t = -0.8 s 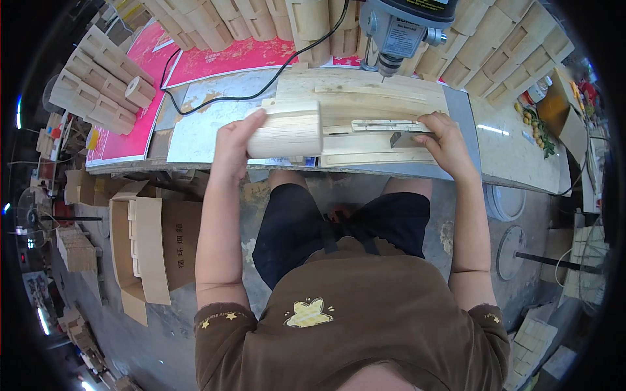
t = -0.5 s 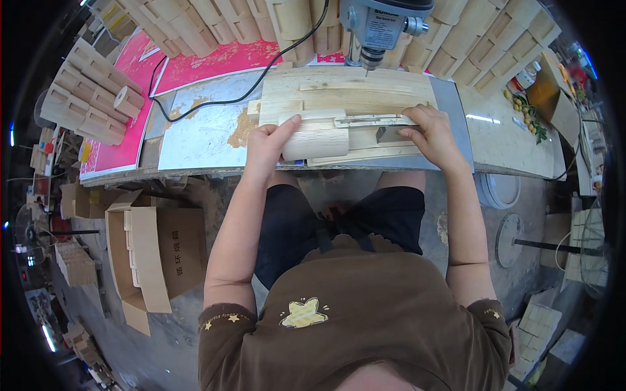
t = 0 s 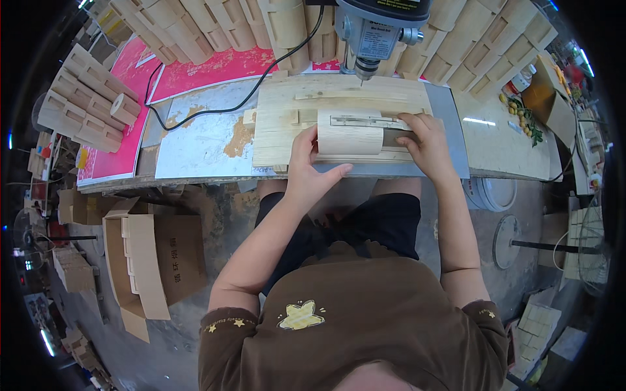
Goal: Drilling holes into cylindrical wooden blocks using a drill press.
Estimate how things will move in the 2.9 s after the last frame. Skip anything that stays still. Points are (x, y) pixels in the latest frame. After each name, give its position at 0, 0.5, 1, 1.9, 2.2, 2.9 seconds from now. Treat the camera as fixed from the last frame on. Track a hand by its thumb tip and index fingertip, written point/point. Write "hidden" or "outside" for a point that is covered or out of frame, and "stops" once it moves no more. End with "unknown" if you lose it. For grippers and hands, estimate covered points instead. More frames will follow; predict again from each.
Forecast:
cylindrical wooden block: (350, 132) (349, 102) (346, 103) (341, 104) (343, 103) (369, 104)
wooden drilling jig with metal guide strip: (385, 135) (384, 105) (382, 107) (378, 108) (380, 108) (404, 109)
drill press feed lever with red knob: hidden (435, 13) (435, 13) (423, 57) (419, 65) (435, 12)
left hand: (347, 165)/(321, 126) (335, 136)/(320, 103) (329, 133)/(317, 106) (326, 134)/(317, 107) (328, 133)/(318, 105) (350, 130)/(340, 111)
right hand: (402, 139)/(403, 118) (395, 107)/(402, 71) (428, 49)/(447, 23) (430, 79)/(430, 61) (416, 89)/(426, 66) outside

